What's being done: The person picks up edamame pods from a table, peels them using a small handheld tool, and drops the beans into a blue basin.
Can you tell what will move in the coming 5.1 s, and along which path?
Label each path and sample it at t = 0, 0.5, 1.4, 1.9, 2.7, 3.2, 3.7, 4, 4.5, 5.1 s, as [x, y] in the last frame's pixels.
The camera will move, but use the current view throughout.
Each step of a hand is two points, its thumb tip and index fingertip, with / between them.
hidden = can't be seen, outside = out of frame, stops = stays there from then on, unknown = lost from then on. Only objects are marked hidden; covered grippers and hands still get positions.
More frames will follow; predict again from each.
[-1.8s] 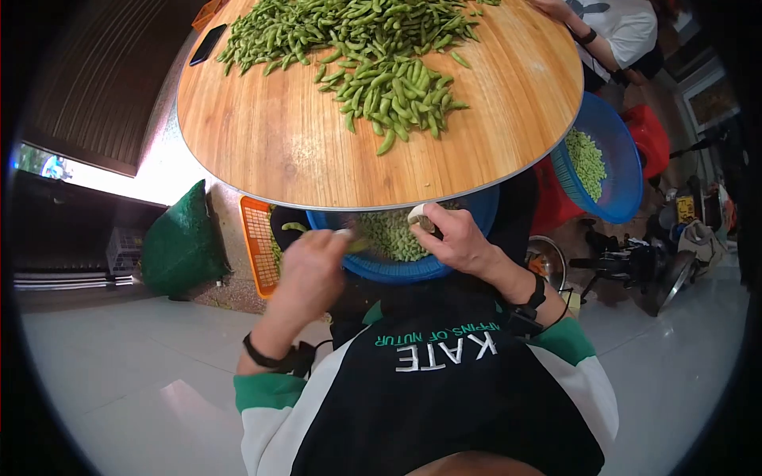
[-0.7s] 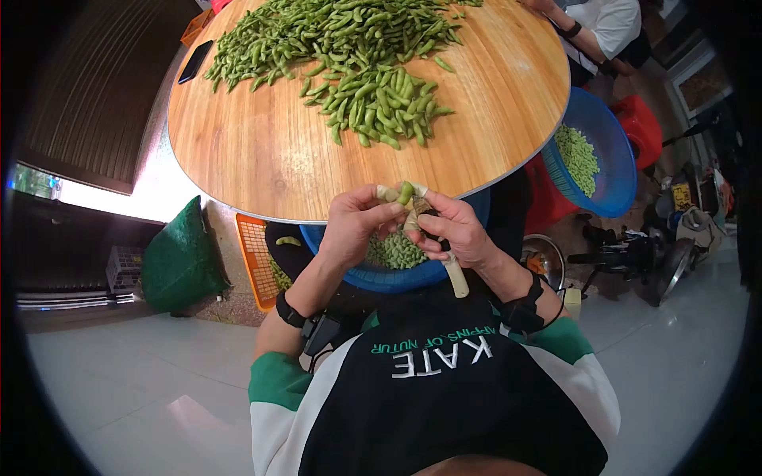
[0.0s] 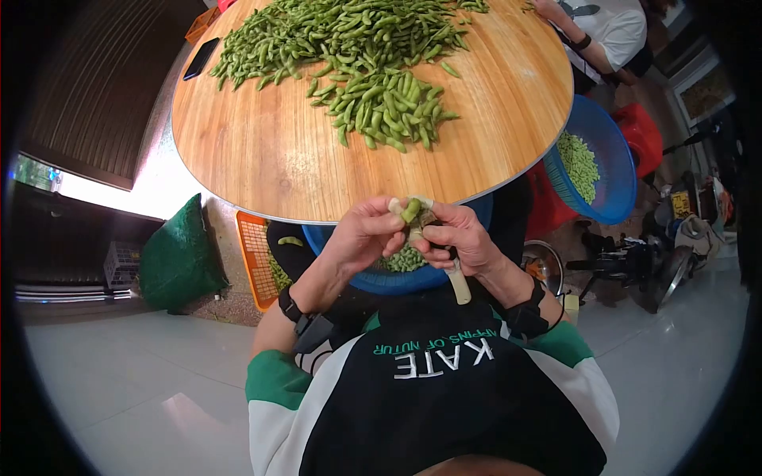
small peeling knife with cream handle: [454, 265] [451, 269] [424, 229] [446, 243] [450, 256] [447, 260] [452, 268] [449, 269] [446, 272] [439, 272]
green edamame pod: [411, 211] [411, 204] [398, 242] hidden hidden hidden hidden hidden hidden hidden
left hand: [400, 216]/[407, 210] [404, 217]/[404, 205] [384, 252]/[389, 243] [354, 147]/[366, 133] [396, 199]/[397, 199] [394, 200]/[401, 194] [405, 211]/[401, 198] [406, 215]/[403, 203] [392, 213]/[403, 197] [402, 215]/[400, 196]
right hand: [429, 229]/[408, 211] [431, 220]/[407, 198] [415, 231]/[414, 212] [419, 230]/[416, 217] [428, 209]/[405, 194] [426, 216]/[404, 198] [432, 215]/[412, 207] [428, 216]/[410, 206] [429, 212]/[407, 203] [426, 220]/[403, 199]

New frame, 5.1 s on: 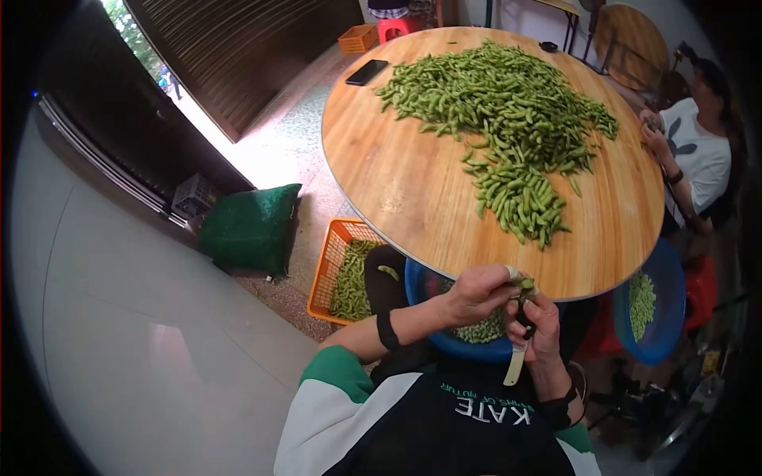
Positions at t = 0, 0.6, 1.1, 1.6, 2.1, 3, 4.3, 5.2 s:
small peeling knife with cream handle: [520, 345] [528, 329] [530, 310] [522, 313] [517, 323] [529, 335] [527, 342] [524, 345]
green edamame pod: [526, 284] [518, 276] [519, 290] [518, 301] hidden hidden hidden hidden
left hand: [516, 291]/[522, 277] [508, 279]/[511, 280] [507, 300]/[514, 287] [505, 310]/[508, 303] [411, 306]/[417, 298] [496, 212]/[504, 210] [508, 281]/[513, 281] [516, 287]/[520, 280]
right hand: [529, 302]/[518, 280] [518, 301]/[523, 285] [518, 305]/[531, 287] [514, 313]/[523, 297] [510, 324]/[510, 313] [530, 300]/[520, 286] [526, 301]/[515, 282] [535, 300]/[526, 278]

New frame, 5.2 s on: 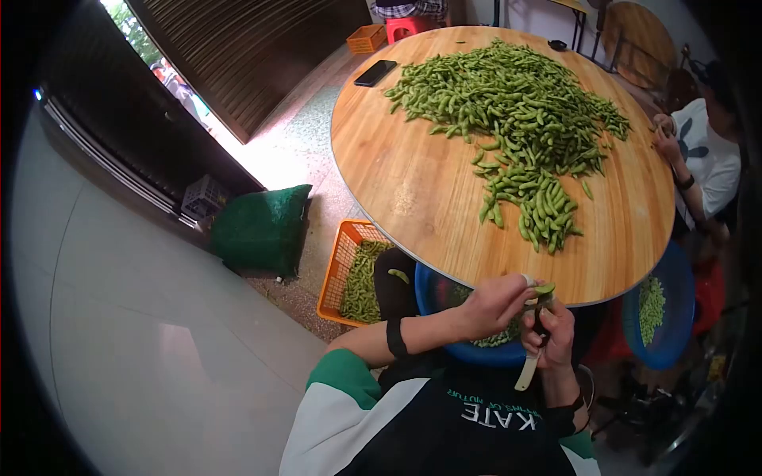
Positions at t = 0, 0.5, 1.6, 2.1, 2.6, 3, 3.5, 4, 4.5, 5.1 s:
small peeling knife with cream handle: [533, 352] [544, 316] [523, 330] [533, 325] [544, 343] [544, 349] [542, 350] [536, 357] [548, 315] [522, 328]
green edamame pod: [543, 289] [533, 304] [505, 325] hidden hidden hidden hidden hidden hidden hidden
green edamame pod: hidden hidden [508, 218] [503, 221] [544, 278] [543, 287] [540, 296] [539, 294] [535, 294] [471, 316]
left hand: [527, 294]/[531, 287] [518, 319]/[520, 309] [490, 331]/[499, 322] [495, 219]/[507, 212] [528, 281]/[530, 277] [525, 291]/[530, 289] [522, 295]/[527, 292] [524, 300]/[530, 291] [519, 302]/[514, 301] [454, 318]/[467, 305]
right hand: [545, 308]/[536, 285] [532, 310]/[539, 296] [518, 333]/[522, 323] [516, 330]/[521, 317] [548, 303]/[539, 281] [548, 310]/[534, 290] [544, 315]/[532, 293] [541, 310]/[532, 292] [533, 307]/[548, 288] [513, 333]/[519, 321]

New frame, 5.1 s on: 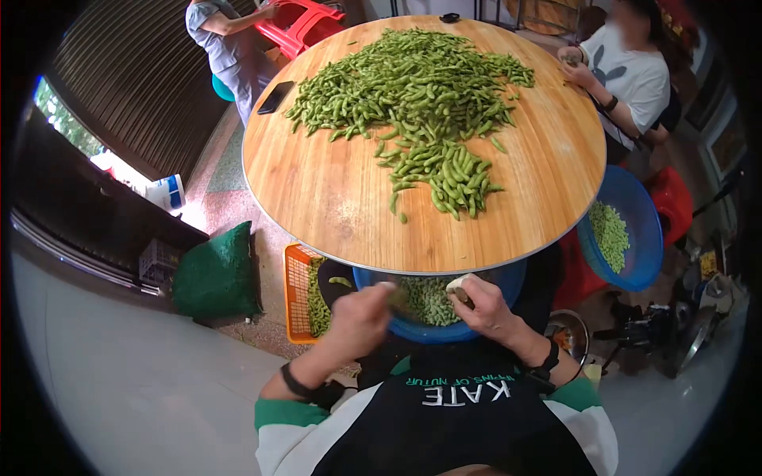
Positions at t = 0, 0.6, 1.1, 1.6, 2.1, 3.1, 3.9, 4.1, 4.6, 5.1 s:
small peeling knife with cream handle: [462, 296] [482, 285] [493, 302] [483, 311] [476, 313] [481, 304] [465, 303] [464, 308] [463, 300] [483, 306]
green edamame pod: hidden hidden [444, 202] [460, 249] [457, 259] [464, 265] [453, 299] [453, 309] [391, 300] hidden
left hand: [386, 307]/[393, 291] [439, 181]/[453, 172] [448, 208]/[448, 203] [450, 257]/[449, 254] [445, 260]/[450, 256] [453, 277]/[446, 276] [445, 297]/[447, 292] [444, 309]/[449, 301] [385, 310]/[386, 298] [432, 207]/[438, 200]
right hand: [455, 304]/[455, 292] [469, 289]/[466, 269] [489, 263]/[476, 249] [474, 268]/[454, 256] [466, 273]/[452, 270] [465, 276]/[467, 254] [459, 302]/[463, 295] [464, 313]/[466, 305] [451, 308]/[456, 299] [467, 295]/[460, 277]

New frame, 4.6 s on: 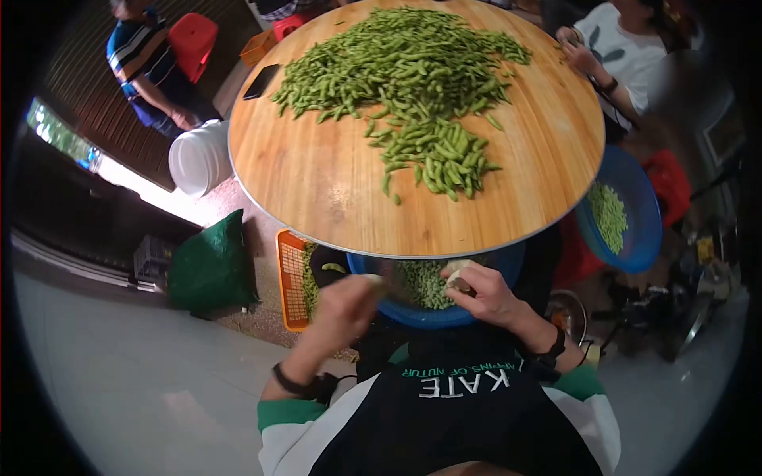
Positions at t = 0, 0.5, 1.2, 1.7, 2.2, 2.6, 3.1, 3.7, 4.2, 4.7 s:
small peeling knife with cream handle: [462, 286] [483, 291] [483, 292] [483, 292] [486, 291] [487, 288] [489, 269] [483, 255] [488, 283] [484, 300]
green edamame pod with long stem: hidden hidden [386, 152] [383, 148] [390, 156] [409, 159] [439, 162] [433, 174] [449, 217] [449, 238]
left hand: [381, 299]/[382, 286] [427, 188]/[433, 180] [395, 133]/[396, 132] [384, 129]/[385, 127] [393, 147]/[395, 137] [411, 141]/[411, 135] [430, 149]/[433, 145] [422, 166]/[431, 168] [431, 225]/[440, 220] [432, 246]/[441, 242]
right hand: [449, 294]/[455, 284] [466, 280]/[458, 261] [476, 253]/[465, 232] [476, 249]/[466, 228] [476, 259]/[465, 239] [479, 250]/[467, 231] [483, 225]/[469, 203] [459, 230]/[465, 227] [469, 242]/[453, 224] [468, 255]/[445, 238]

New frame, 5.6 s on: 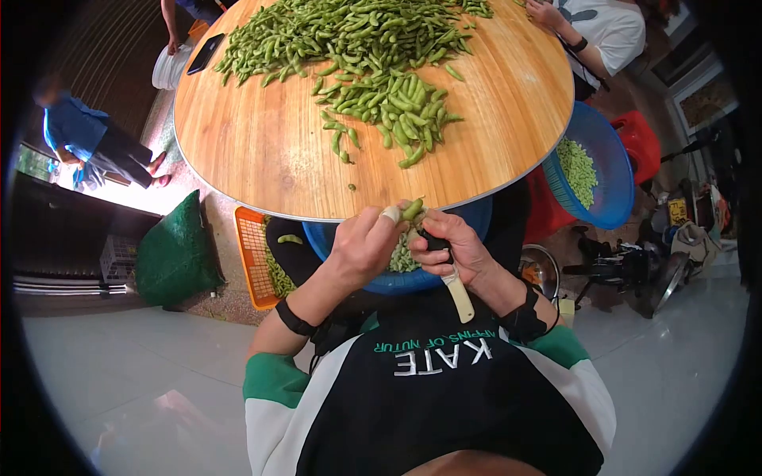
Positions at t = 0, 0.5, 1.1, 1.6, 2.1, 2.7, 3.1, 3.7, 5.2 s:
small peeling knife with cream handle: [450, 277] [447, 265] [428, 236] [426, 239] [418, 236] [429, 237] [450, 259] [447, 262] [434, 235]
green edamame pod with long stem: [412, 211] [404, 221] [413, 239] [409, 246] [407, 242] [319, 302] stops
left hand: [399, 226]/[401, 208] [396, 208]/[405, 220] [407, 240]/[401, 247] [406, 246]/[408, 237] [411, 251]/[410, 248] [342, 168]/[333, 167] [354, 137]/[346, 131] [400, 208]/[404, 212] [332, 179]/[335, 167]
right hand: [429, 219]/[409, 215] [424, 234]/[408, 216] [422, 240]/[423, 228] [423, 241]/[422, 231] [419, 241]/[415, 224] [417, 247]/[418, 231] [427, 238]/[417, 215] [427, 224]/[409, 199] [423, 247]/[419, 231]

